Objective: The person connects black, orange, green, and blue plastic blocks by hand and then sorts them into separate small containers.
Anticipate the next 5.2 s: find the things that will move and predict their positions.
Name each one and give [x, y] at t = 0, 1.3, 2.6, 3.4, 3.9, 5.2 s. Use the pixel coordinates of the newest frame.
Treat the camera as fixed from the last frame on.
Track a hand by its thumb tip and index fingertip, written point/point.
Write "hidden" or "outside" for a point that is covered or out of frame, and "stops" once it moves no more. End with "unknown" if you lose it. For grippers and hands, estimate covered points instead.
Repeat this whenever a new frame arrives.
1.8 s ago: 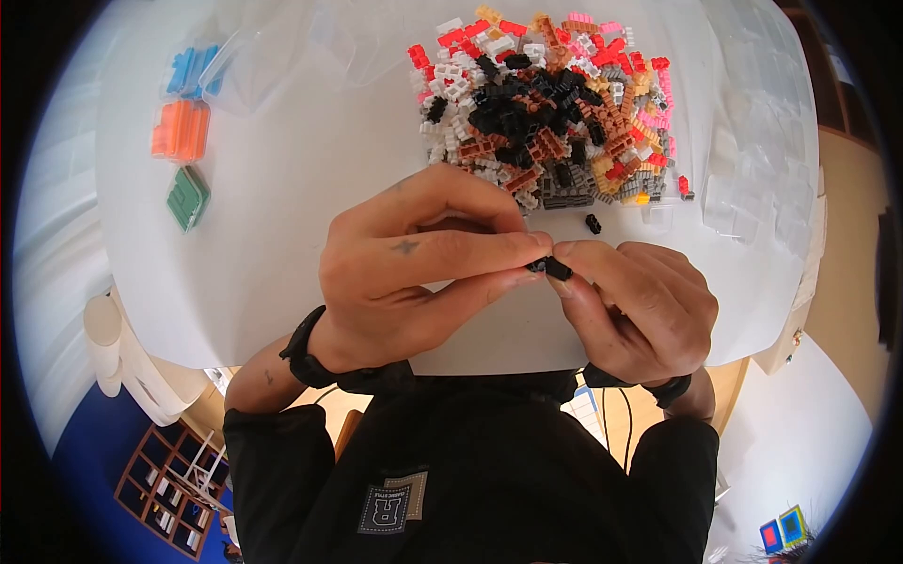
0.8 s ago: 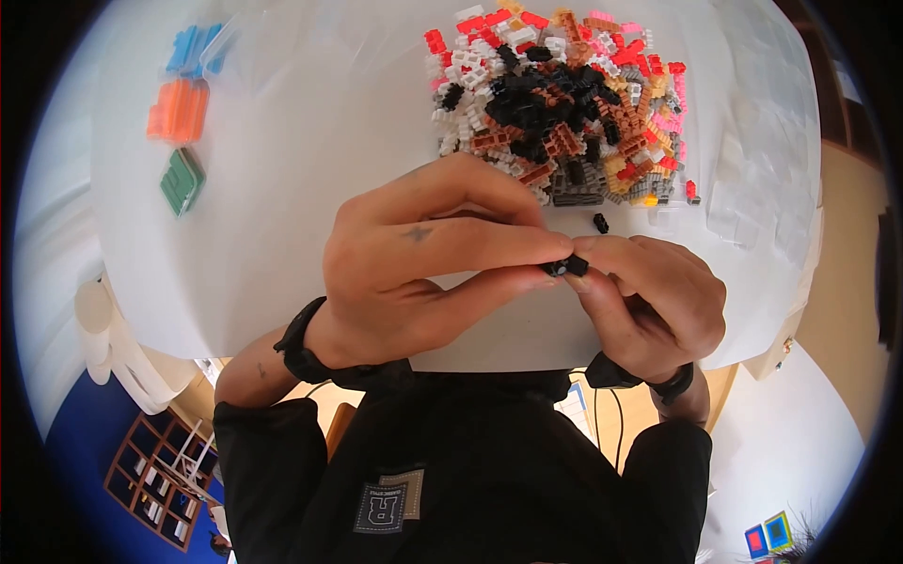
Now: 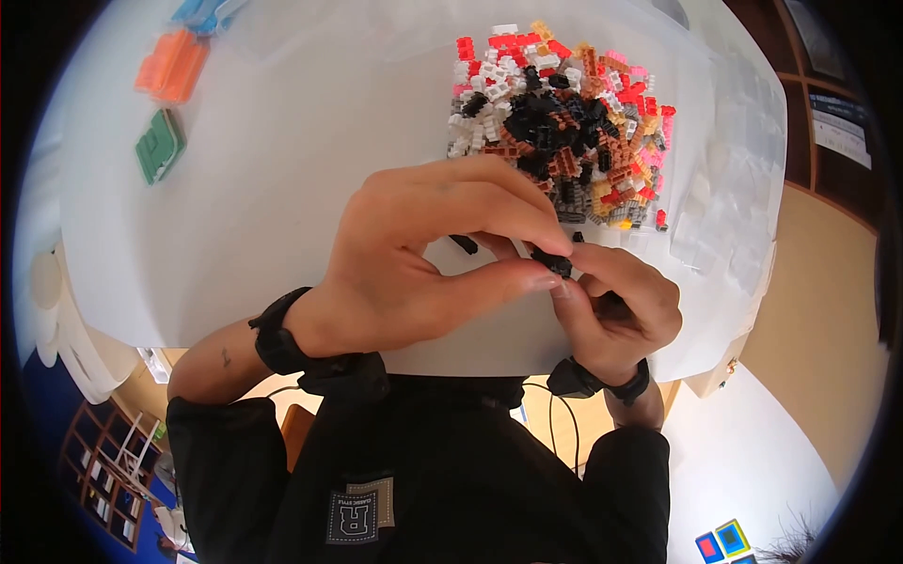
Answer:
long black plastic block: [550, 261] [534, 268] [536, 273] [537, 276] [537, 274] [515, 252]
small black plastic block: hidden [567, 277] [561, 280] [558, 285] [558, 283] [543, 253]
left hand: [528, 281]/[553, 246] [511, 281]/[534, 255] [514, 282]/[530, 252] [514, 285]/[525, 258] [514, 286]/[525, 255] [494, 264]/[519, 235]

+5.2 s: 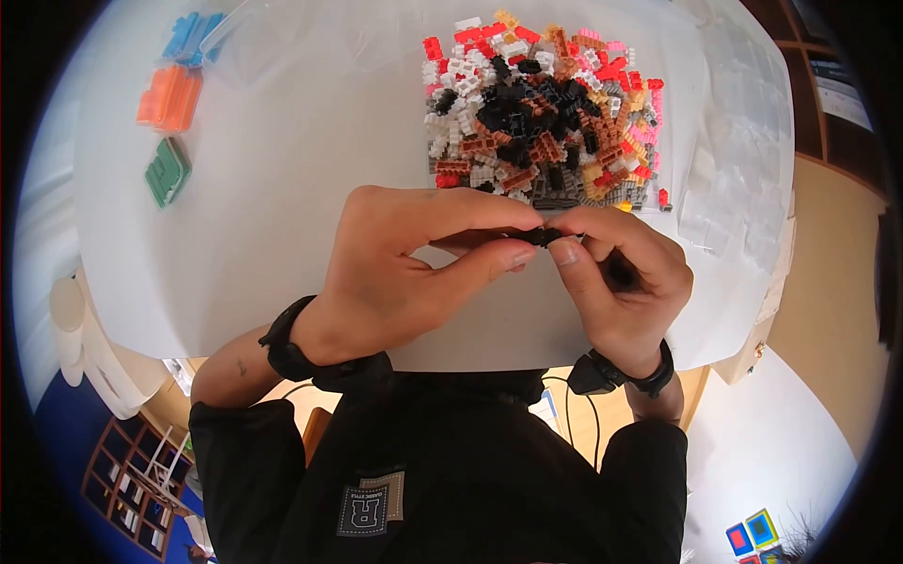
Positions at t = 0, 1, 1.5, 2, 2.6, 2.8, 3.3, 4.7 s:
long black plastic block: [525, 235] [513, 238] [507, 234] [571, 139] [572, 234] [572, 232] [580, 254] [564, 240]
small black plastic block: [552, 235] [541, 240] hidden hidden [606, 251] [607, 249] [603, 261] [598, 245]
left hand: [506, 248]/[527, 219] [508, 260]/[520, 222] [508, 252]/[529, 225] [578, 166]/[588, 109] [552, 251]/[570, 209] [554, 247]/[571, 213] [561, 252]/[594, 232] [542, 249]/[568, 221]
right hand: [548, 245]/[561, 219] [541, 248]/[550, 228] [618, 215]/[612, 211] [670, 219]/[675, 198] [602, 257]/[632, 232] [600, 256]/[631, 226] [596, 269]/[626, 241] [595, 266]/[622, 237]

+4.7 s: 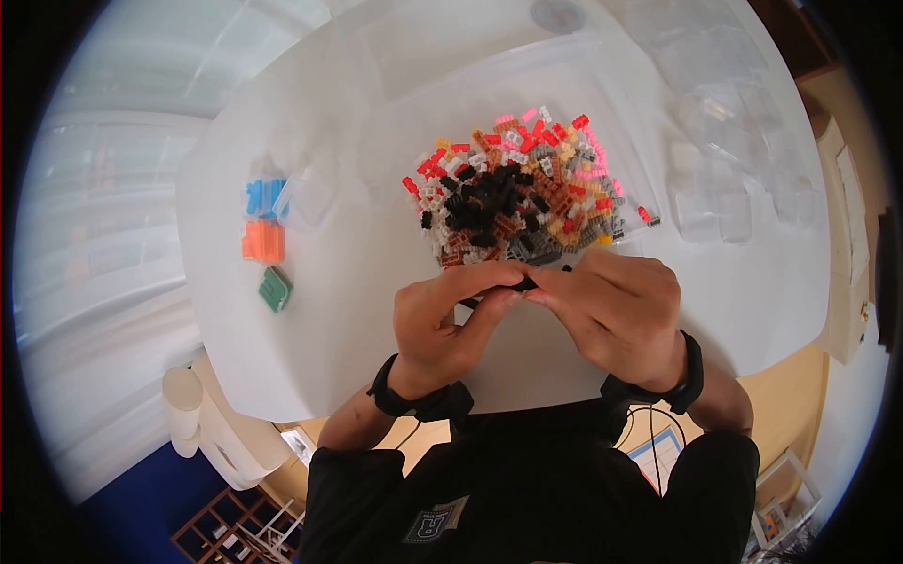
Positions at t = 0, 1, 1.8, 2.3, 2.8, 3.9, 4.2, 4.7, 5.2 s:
long black plastic block: [519, 285] [515, 288] [515, 289] [519, 281] [522, 278] [500, 256] [510, 274] [516, 281] [508, 279]
left hand: [510, 295]/[510, 272] [504, 298]/[505, 271] [505, 297]/[509, 276] [509, 285]/[513, 268] [511, 280]/[516, 263] [497, 272]/[505, 243] [505, 289]/[508, 262] [503, 293]/[507, 274] [500, 287]/[496, 268]
right hand: [542, 298]/[541, 272] [545, 300]/[541, 271] [542, 300]/[543, 270] [567, 305]/[550, 268] [564, 297]/[554, 265] [539, 285]/[540, 270] stops

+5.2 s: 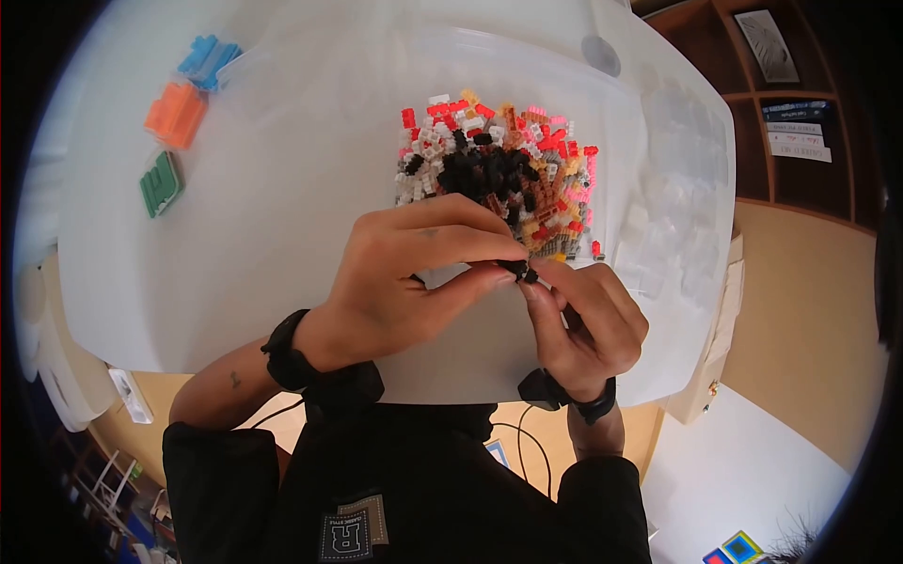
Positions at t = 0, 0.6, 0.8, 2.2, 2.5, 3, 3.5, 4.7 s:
right hand: [526, 279]/[543, 263] [533, 282]/[547, 267] [533, 282]/[548, 267] [531, 283]/[546, 269] [530, 283]/[546, 268] [528, 282]/[543, 263] [524, 283]/[536, 264] [512, 292]/[538, 275]

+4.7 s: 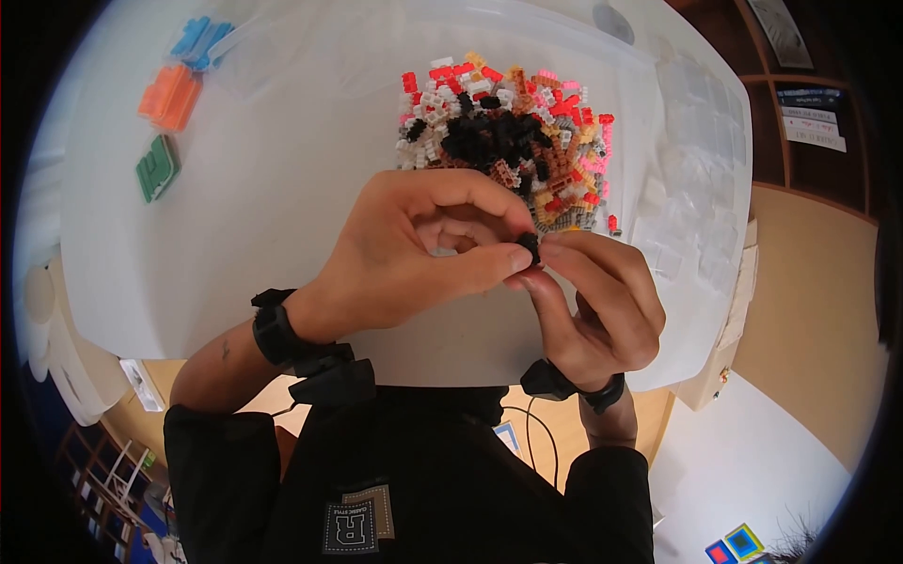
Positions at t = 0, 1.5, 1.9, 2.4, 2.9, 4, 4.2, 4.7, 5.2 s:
long black plastic block: [529, 247] [540, 269] [538, 268] [532, 252] [526, 248] [522, 230] [526, 238] [524, 241] [530, 263]
small black plastic block: hidden hidden [554, 271] [553, 259] [590, 175] [572, 128] stops
black plastic block: hidden hidden hidden hidden hidden [603, 236] [597, 240] [583, 249] [566, 260]
left hand: [508, 260]/[520, 230] [508, 275]/[534, 255] [511, 273]/[533, 251] [506, 270]/[530, 240] [505, 262]/[527, 235] [501, 252]/[520, 214] [504, 261]/[523, 225] [499, 252]/[520, 228] [504, 271]/[525, 248]

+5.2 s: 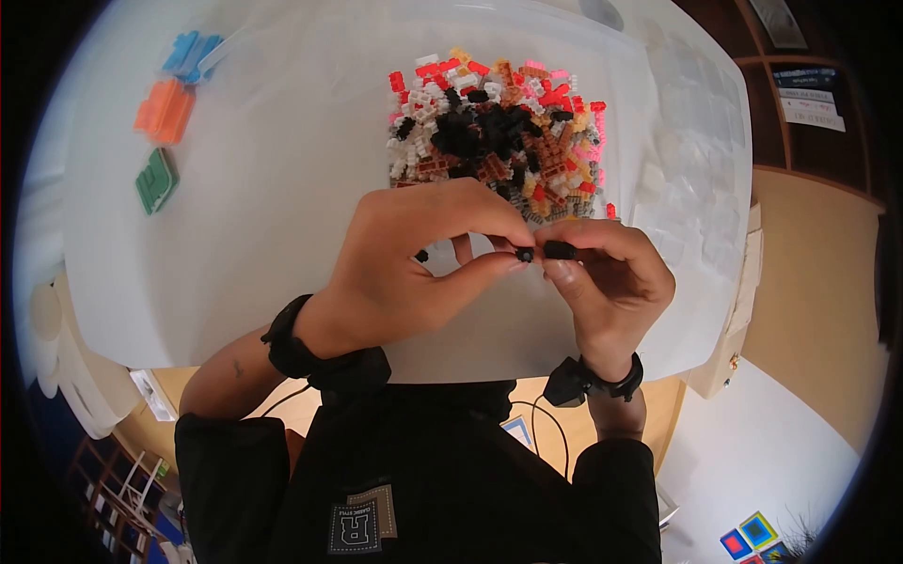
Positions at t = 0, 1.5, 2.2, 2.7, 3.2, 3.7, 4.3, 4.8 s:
black plastic block: [560, 250] [553, 261] [549, 260] [551, 262] [554, 267] [552, 266] [544, 256] [543, 242]
left hand: [498, 264]/[518, 239] [498, 261]/[521, 235] [500, 264]/[521, 238] [499, 262]/[519, 238] [500, 269]/[518, 242] [499, 269]/[523, 239] [497, 262]/[521, 235] [502, 269]/[527, 217]
right hand: [539, 262]/[560, 231] [538, 269]/[560, 246] [535, 266]/[562, 241] [539, 270]/[558, 247] [538, 274]/[565, 254] [538, 274]/[565, 252] [537, 262]/[555, 239] [536, 264]/[560, 221]

